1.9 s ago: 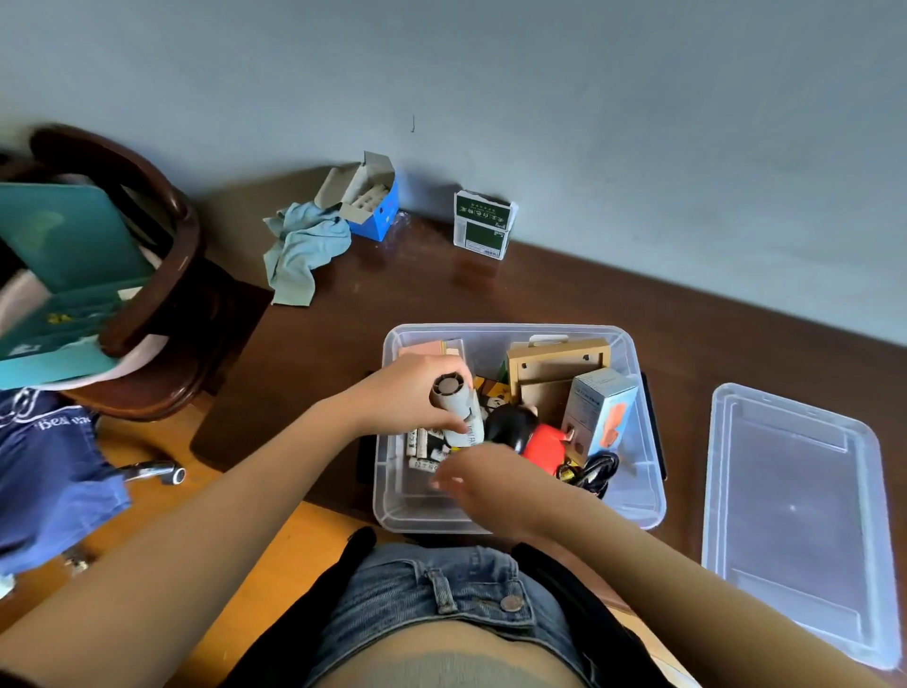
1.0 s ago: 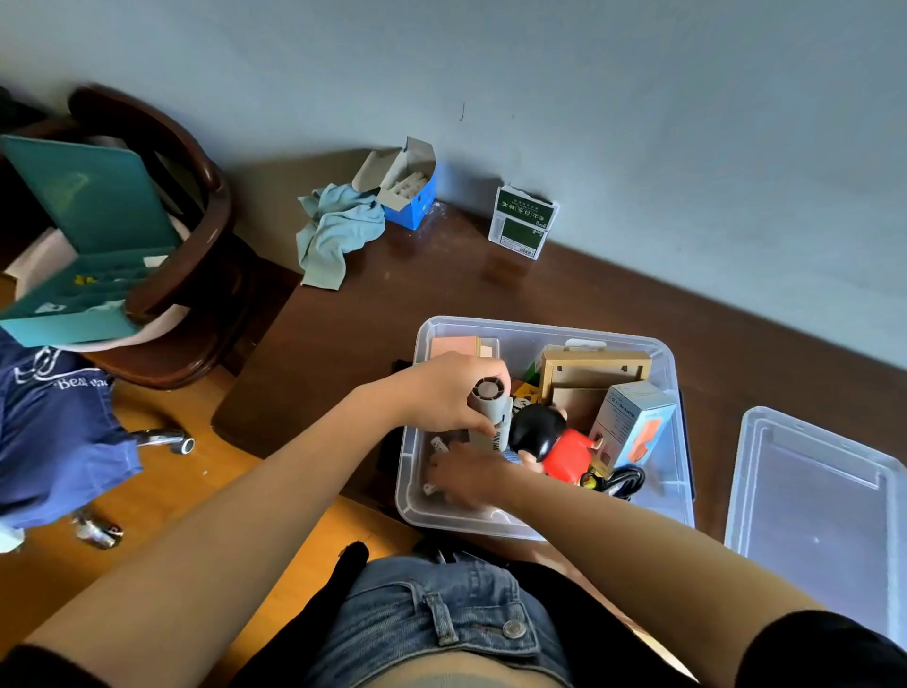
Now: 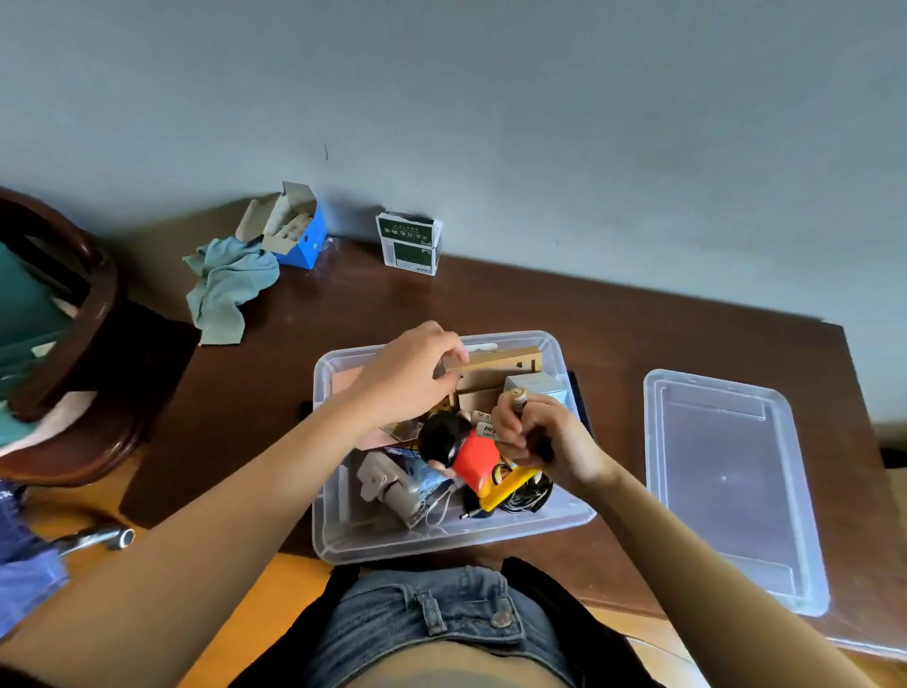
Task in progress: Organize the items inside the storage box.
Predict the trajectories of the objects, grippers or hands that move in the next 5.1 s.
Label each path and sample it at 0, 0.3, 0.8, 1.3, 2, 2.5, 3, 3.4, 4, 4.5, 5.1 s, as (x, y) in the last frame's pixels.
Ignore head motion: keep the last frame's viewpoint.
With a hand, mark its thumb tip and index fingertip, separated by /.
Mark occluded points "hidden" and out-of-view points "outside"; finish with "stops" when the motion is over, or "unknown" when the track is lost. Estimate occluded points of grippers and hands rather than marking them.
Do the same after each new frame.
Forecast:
wooden photo frame: (496, 373) (511, 364) (532, 373) (414, 417) (413, 399) stops
light blue carton with orange picture: (536, 390) (536, 400) (547, 408) (467, 410) (427, 375) (457, 435) stops
coiled black cable: (526, 491) (526, 491) (526, 491) (526, 491) (526, 491) (529, 475) (525, 468) (500, 493) (488, 500) (487, 495) (484, 514)
yellow tape measure: hidden hidden hidden (526, 457) (526, 457) (527, 461) (528, 466) (501, 480) (509, 487) (515, 492) hidden
bunch of white batteries: (505, 414) (512, 444) (568, 442) hidden hidden hidden hidden hidden (526, 457) (523, 455) (519, 453)
left hand: (458, 371)/(467, 363) (530, 383)/(515, 357) (560, 432)/(523, 372) (464, 427)/(461, 336) (463, 382)/(491, 378) (530, 452)/(526, 430) (529, 475)/(523, 425) (480, 498)/(489, 448) (528, 468)/(506, 486) (495, 455)/(496, 469) (514, 485)/(489, 483)
right hand: (516, 434)/(517, 430) (517, 448)/(527, 468) (568, 447)/(585, 467) (526, 396)/(547, 439) (499, 384)/(526, 418) (531, 374)/(547, 418) (530, 376)/(551, 416) (503, 405)/(531, 444) (513, 438)/(508, 450) (512, 417)/(506, 427) (496, 445)/(508, 455)

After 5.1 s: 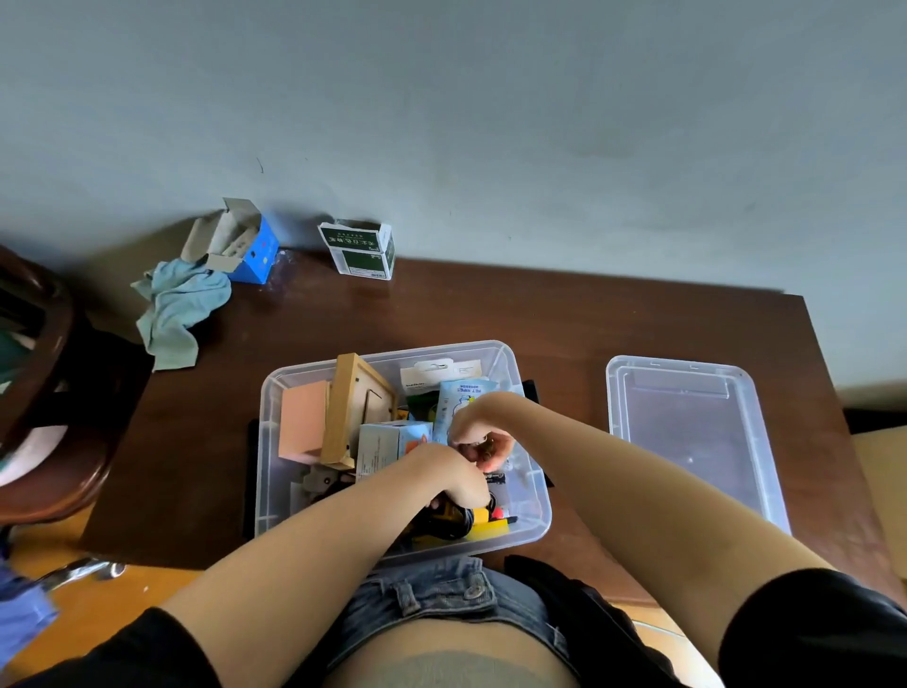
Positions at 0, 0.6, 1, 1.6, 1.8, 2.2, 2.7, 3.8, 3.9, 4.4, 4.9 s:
coiled black cable: (444, 519) (444, 527) (441, 529) (440, 534) (438, 534) (440, 536) (439, 528) (425, 523) stops
bunch of white batteries: (479, 454) (489, 485) hidden hidden hidden hidden hidden hidden hidden (488, 513) (490, 514)
left hand: (474, 487)/(452, 487) (481, 517)/(465, 489) (476, 523)/(466, 489) (475, 529)/(460, 496) (476, 530)/(451, 502) (476, 532)/(462, 496) (482, 532)/(465, 493) (454, 540)/(477, 507) stops
right hand: (457, 447)/(467, 457) (472, 448)/(459, 449) (487, 483)/(488, 467) (480, 471)/(481, 471) (478, 471)/(478, 471) (478, 486)/(475, 462) (475, 476)/(472, 467) (486, 503)/(475, 509) (476, 513)/(467, 506) (475, 509)/(474, 506) (474, 509)/(466, 503)

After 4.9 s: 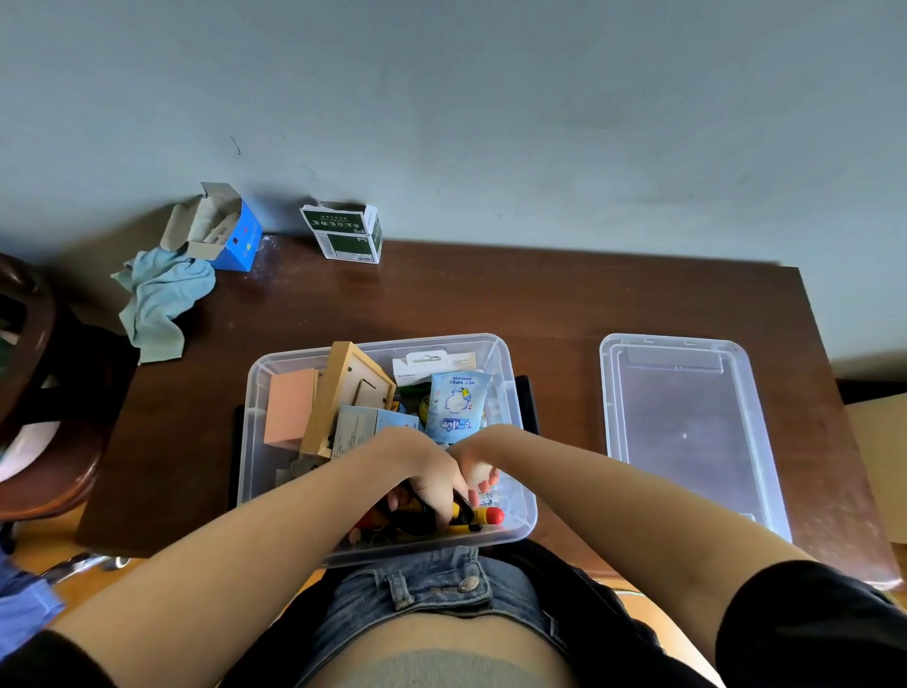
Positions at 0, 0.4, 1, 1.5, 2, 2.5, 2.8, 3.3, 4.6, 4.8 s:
wooden photo frame: (347, 396) (347, 396) (347, 396) (368, 386) (352, 394) (312, 352) (311, 377) (354, 448) (378, 446) (395, 450)
coiled black cable: (418, 511) (423, 512) (442, 502) (438, 483) (428, 483) (438, 466) (453, 417) stops
yellow tape measure: hidden hidden (473, 488) (454, 485) (442, 483) (445, 468) (450, 444) (458, 404) stops
yellow utility knife: (452, 529) (452, 529) (452, 529) (452, 529) (452, 529) (452, 529) (452, 529) (416, 518) (319, 388) (319, 388)
light blue cartoon pouch: (458, 404) (458, 404) (447, 413) (429, 419) (429, 419) (429, 419) hidden hidden hidden hidden
yellow glue bottle with red cap: (482, 515) (482, 515) (482, 515) (482, 515) (482, 515) (482, 515) (482, 515) (439, 501) (372, 412) (361, 397)
left hand: (446, 521)/(473, 489) (446, 518)/(469, 493) (464, 486)/(476, 463) (350, 374)/(358, 361) (326, 379)/(318, 373) (255, 353)/(244, 330) (247, 371)/(245, 346) (301, 442)/(320, 409) (313, 446)/(328, 405) (346, 452)/(355, 421)
right hand: (469, 491)/(461, 485) (468, 455)/(471, 465) (476, 399)/(444, 351) (444, 402)/(430, 410) (440, 505)/(447, 446) (434, 468)/(448, 446) (462, 395)/(456, 366) (461, 498)/(465, 492) (394, 512)/(418, 481) (418, 502)/(443, 492)

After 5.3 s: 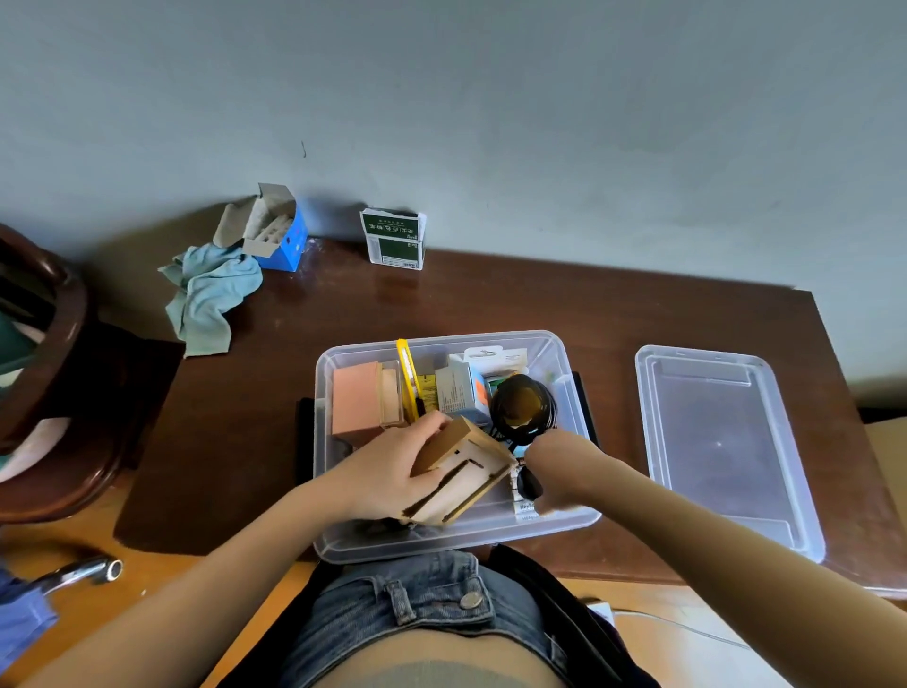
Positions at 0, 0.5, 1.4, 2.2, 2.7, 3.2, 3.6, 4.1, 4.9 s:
wooden photo frame: (456, 472) (510, 497) (491, 517) (487, 504) (492, 499) (488, 514) (480, 506) stops
light blue carton with orange picture: (462, 392) (462, 392) (462, 392) (462, 392) (462, 392) (462, 392) (462, 392) (464, 394) (495, 426)
coiled black cable: (523, 407) (523, 407) (523, 407) (523, 407) (523, 407) (512, 416) (517, 426) (519, 435) (522, 448)
yellow tape measure: (523, 403) (523, 403) (523, 403) (523, 403) (523, 403) (512, 393) (509, 390) hidden hidden
black rounded object: (530, 482) (520, 462) hidden hidden (533, 484) (529, 477) stops
left hand: (453, 467)/(462, 437) (497, 504)/(500, 488) (446, 524)/(479, 495) (474, 514)/(452, 503) (470, 512)/(451, 498) (478, 519)/(488, 502) (440, 414)/(443, 429) (400, 395)/(408, 394) (393, 437)/(378, 373)
right hand: (537, 496)/(554, 483) (537, 457)/(544, 470) (447, 471)/(446, 457) (511, 466)/(489, 475) (518, 455)/(512, 466) (539, 409)/(542, 425) (513, 387)/(493, 364) (472, 422)/(462, 366) (499, 412)/(518, 375)

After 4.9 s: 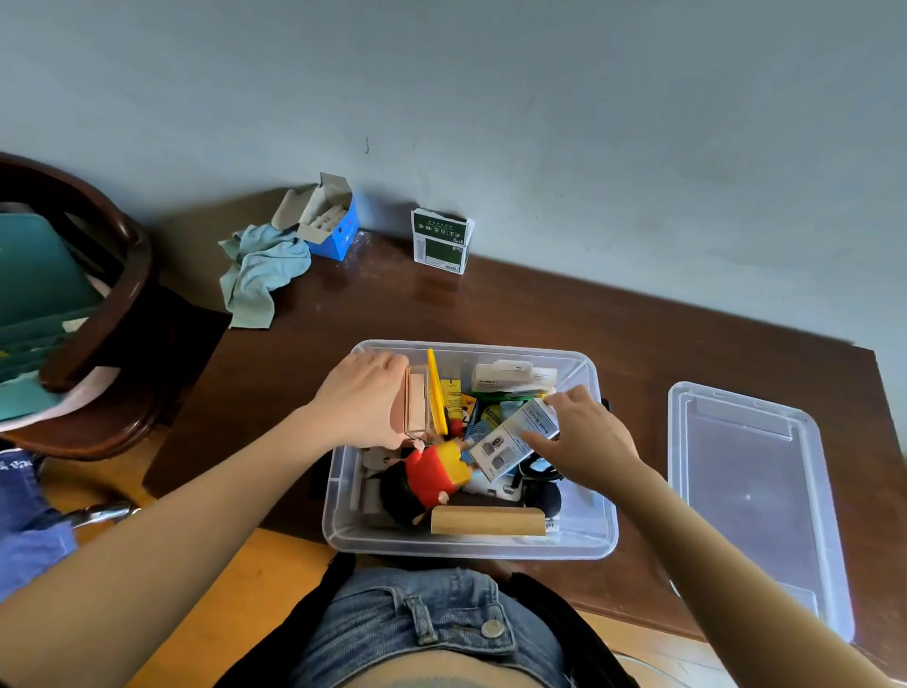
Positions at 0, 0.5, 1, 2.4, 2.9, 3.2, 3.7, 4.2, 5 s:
light blue carton with orange picture: (514, 438) (512, 475) stops
pink rose box with clear lid: (404, 401) (443, 384) (444, 416) (480, 443) (506, 428) (509, 427) (478, 433) (439, 446) (402, 475)
blue and orange printed box: hidden hidden hidden (440, 394) (392, 388) (368, 496) (352, 494) stops
left hand: (412, 434)/(406, 369) (436, 409)/(417, 340) (418, 436)/(415, 375) (457, 410)/(426, 422) (400, 394)/(403, 339) (399, 449)/(385, 443) (424, 406)/(422, 377) (449, 479)/(463, 387) (408, 431)/(402, 446)
right hand: (521, 426)/(544, 392) (504, 363)/(492, 368) (462, 387)/(462, 370) (485, 467)/(476, 392) (511, 447)/(511, 384) (513, 439)/(519, 378) (485, 445)/(493, 385) (433, 454)/(439, 383) (448, 409)/(444, 394)

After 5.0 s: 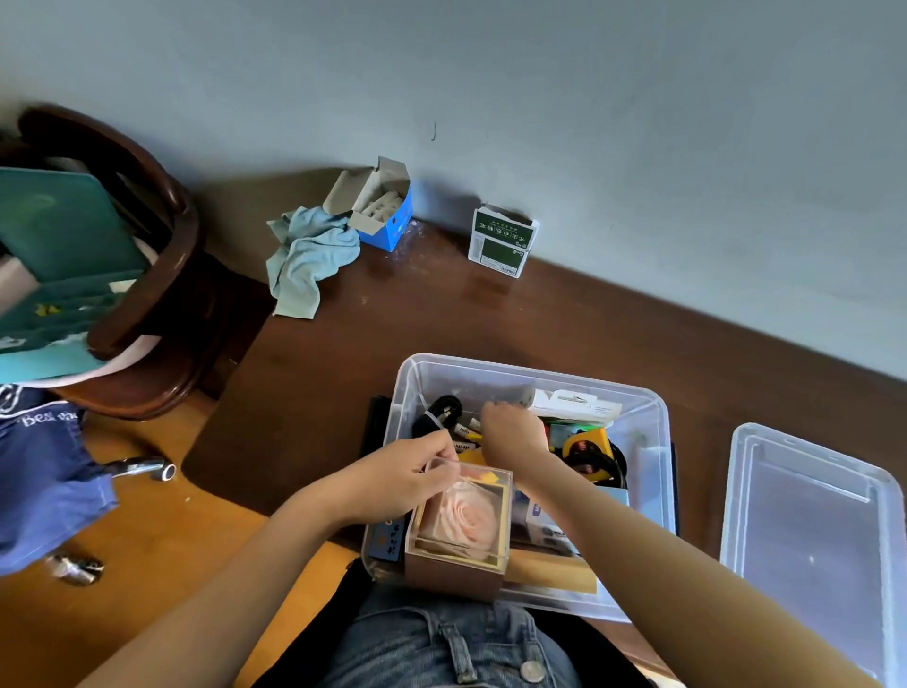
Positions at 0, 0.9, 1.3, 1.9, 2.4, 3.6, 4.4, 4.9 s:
coiled black cable: (595, 460) (595, 460) (595, 460) (588, 485) (570, 488) (553, 488) stops
light blue cartoon pouch: hidden hidden hidden (635, 466) (635, 466) (605, 463) (566, 461) (559, 458)
small bunch of batteries: (469, 430) (461, 422) (614, 447) (647, 452) (613, 457) hidden (582, 465) (581, 461)
left hand: (460, 465)/(453, 479) (469, 450)/(465, 467) (550, 441)/(556, 445) (560, 459)/(585, 439) (543, 491)/(555, 481) (556, 459)/(551, 457) (522, 452)/(545, 468) (522, 450)/(542, 469)
right hand: (495, 429)/(490, 411) (469, 431)/(463, 419) (610, 446)/(610, 442) (641, 451)/(647, 453) (630, 465)/(619, 455) (620, 477)/(606, 455) (612, 445)/(591, 448) (608, 449)/(586, 433)

